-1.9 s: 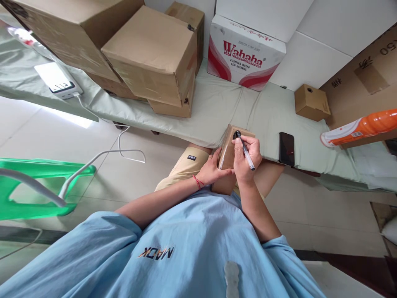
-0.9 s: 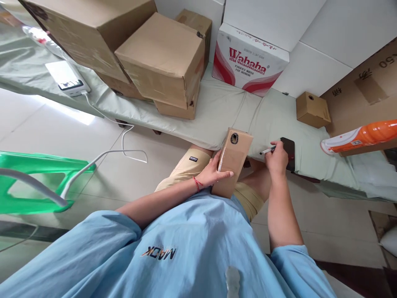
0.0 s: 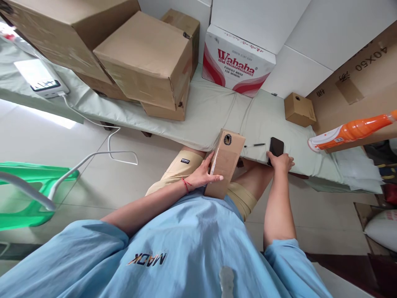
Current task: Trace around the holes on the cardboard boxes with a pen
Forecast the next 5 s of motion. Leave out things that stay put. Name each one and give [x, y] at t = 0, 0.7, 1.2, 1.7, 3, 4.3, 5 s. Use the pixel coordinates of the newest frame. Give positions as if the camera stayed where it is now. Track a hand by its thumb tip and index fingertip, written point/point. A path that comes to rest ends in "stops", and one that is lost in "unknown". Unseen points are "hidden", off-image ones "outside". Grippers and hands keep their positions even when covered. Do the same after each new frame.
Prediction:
narrow cardboard box: [225, 164] [226, 164] [229, 141] [224, 163] [213, 158] [311, 137] [311, 137]
taped cardboard box with corner hole: [146, 60] [146, 60] [146, 60] [146, 60] [146, 60] [146, 60] [156, 63]
black smartphone: [276, 150] [268, 170] [232, 167] [268, 157] [276, 151] stops
left hand: [224, 179]/[218, 152] [224, 178]/[216, 152] [223, 178]/[218, 152] [223, 178]/[216, 152] [200, 163]/[223, 164] [111, 85]/[142, 101] [137, 72]/[141, 80]
right hand: [268, 153]/[281, 156] [254, 174]/[272, 171] [218, 178]/[242, 167] [256, 164]/[275, 161] [235, 183]/[228, 177] [283, 186]/[283, 188] [275, 185]/[276, 187]

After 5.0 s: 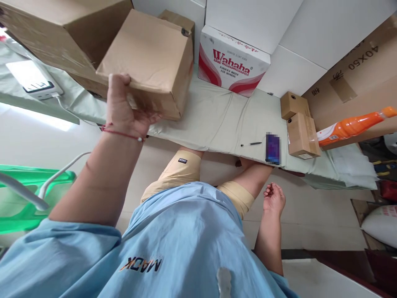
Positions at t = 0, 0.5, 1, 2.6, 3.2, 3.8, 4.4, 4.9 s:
taped cardboard box with corner hole: [149, 62] [214, 156] [220, 159] [273, 176] [262, 172] [264, 174] [229, 157] [211, 147]
left hand: [130, 72]/[134, 80] [184, 159]/[196, 161] [193, 161]/[197, 160] [229, 223]/[248, 199] [229, 201]/[235, 164] [231, 210]/[231, 152] [203, 161]/[217, 163] [190, 153]/[202, 151]
right hand: [271, 182]/[272, 185] [253, 177]/[254, 179] [244, 178]/[237, 172] [268, 179]/[247, 174] [283, 187]/[269, 171] [272, 208]/[270, 179] [255, 216]/[254, 184] [251, 174]/[248, 168]

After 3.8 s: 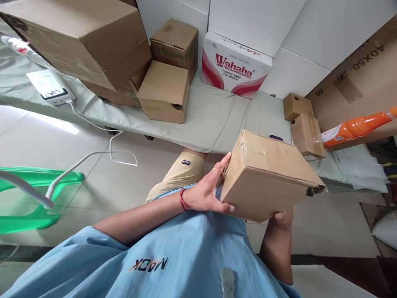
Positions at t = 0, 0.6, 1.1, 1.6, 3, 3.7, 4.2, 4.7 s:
taped cardboard box with corner hole: [268, 175] [233, 159] [215, 150] [217, 159] [219, 172] stops
pen: [259, 145] [259, 145] [259, 145] [254, 145] [267, 167] [250, 169] stops
left hand: [235, 212]/[234, 154] [206, 163]/[221, 165] [194, 155]/[206, 153] [207, 164]/[202, 150] [228, 163]/[240, 157] [229, 164]/[237, 151] stops
right hand: [277, 211]/[274, 181] [259, 218]/[258, 186] [255, 176]/[251, 170] [257, 147]/[254, 146] [267, 160]/[258, 164] [242, 155]/[241, 154] [241, 153]/[240, 152] [242, 157]/[241, 157]

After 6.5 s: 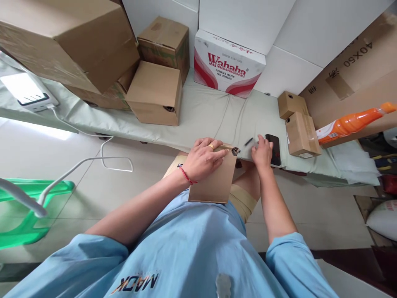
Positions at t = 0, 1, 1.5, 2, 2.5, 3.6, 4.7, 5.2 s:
taped cardboard box with corner hole: [214, 175] [214, 175] [210, 178] [210, 179] [215, 176] [217, 173] [273, 97] [273, 97]
square cardboard box with corner hole: [155, 93] [155, 93] [155, 93] [155, 93] [155, 93] [155, 93] [155, 93] [171, 102]
black smartphone: [274, 150] [259, 168] [237, 177] [234, 177] [272, 151] [267, 148] stops
left hand: [222, 156]/[228, 153] [221, 156]/[228, 153] [223, 156]/[228, 151] [223, 157]/[225, 153] [222, 157]/[228, 151] [219, 153]/[226, 146] [167, 138]/[165, 135] unknown
right hand: [256, 147]/[259, 137] [253, 172]/[260, 170] [223, 191]/[245, 176] [219, 190]/[245, 175] [261, 158]/[278, 156] [226, 189]/[228, 169] unknown

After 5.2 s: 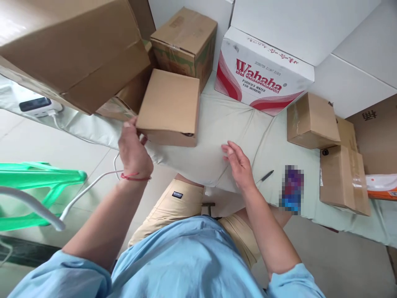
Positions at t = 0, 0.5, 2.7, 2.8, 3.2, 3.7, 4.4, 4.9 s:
square cardboard box with corner hole: [182, 119] [198, 129] hidden hidden [190, 163] [226, 165] [218, 199] [237, 195]
pen: [266, 176] [266, 176] [266, 176] [266, 176] [266, 176] [267, 176] [268, 175] [287, 183]
right hand: [229, 149]/[225, 142] [232, 163]/[220, 158] [236, 267]/[241, 249] [236, 268]/[240, 249] [233, 258]/[226, 242] [241, 246]/[234, 232] [270, 182]/[265, 174] [275, 176]/[275, 176]

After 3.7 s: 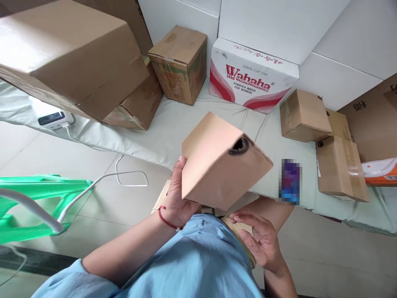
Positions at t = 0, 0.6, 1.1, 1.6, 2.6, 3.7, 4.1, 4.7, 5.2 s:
square cardboard box with corner hole: [223, 161] [217, 194] [233, 190] [252, 185] [245, 172] stops
pen: [263, 171] [265, 170] [282, 173] [306, 192] [293, 169] [297, 164] [295, 162] [289, 156] [299, 167]
left hand: [188, 158]/[204, 157] [186, 164]/[204, 171] unknown
right hand: [240, 234]/[232, 220] [268, 176]/[263, 169] [270, 168]/[270, 168] [300, 181]/[294, 165] [259, 151]/[262, 145] [260, 149]/[256, 151] [259, 146]/[258, 143] [253, 143]/[253, 141] [260, 147]/[260, 149]

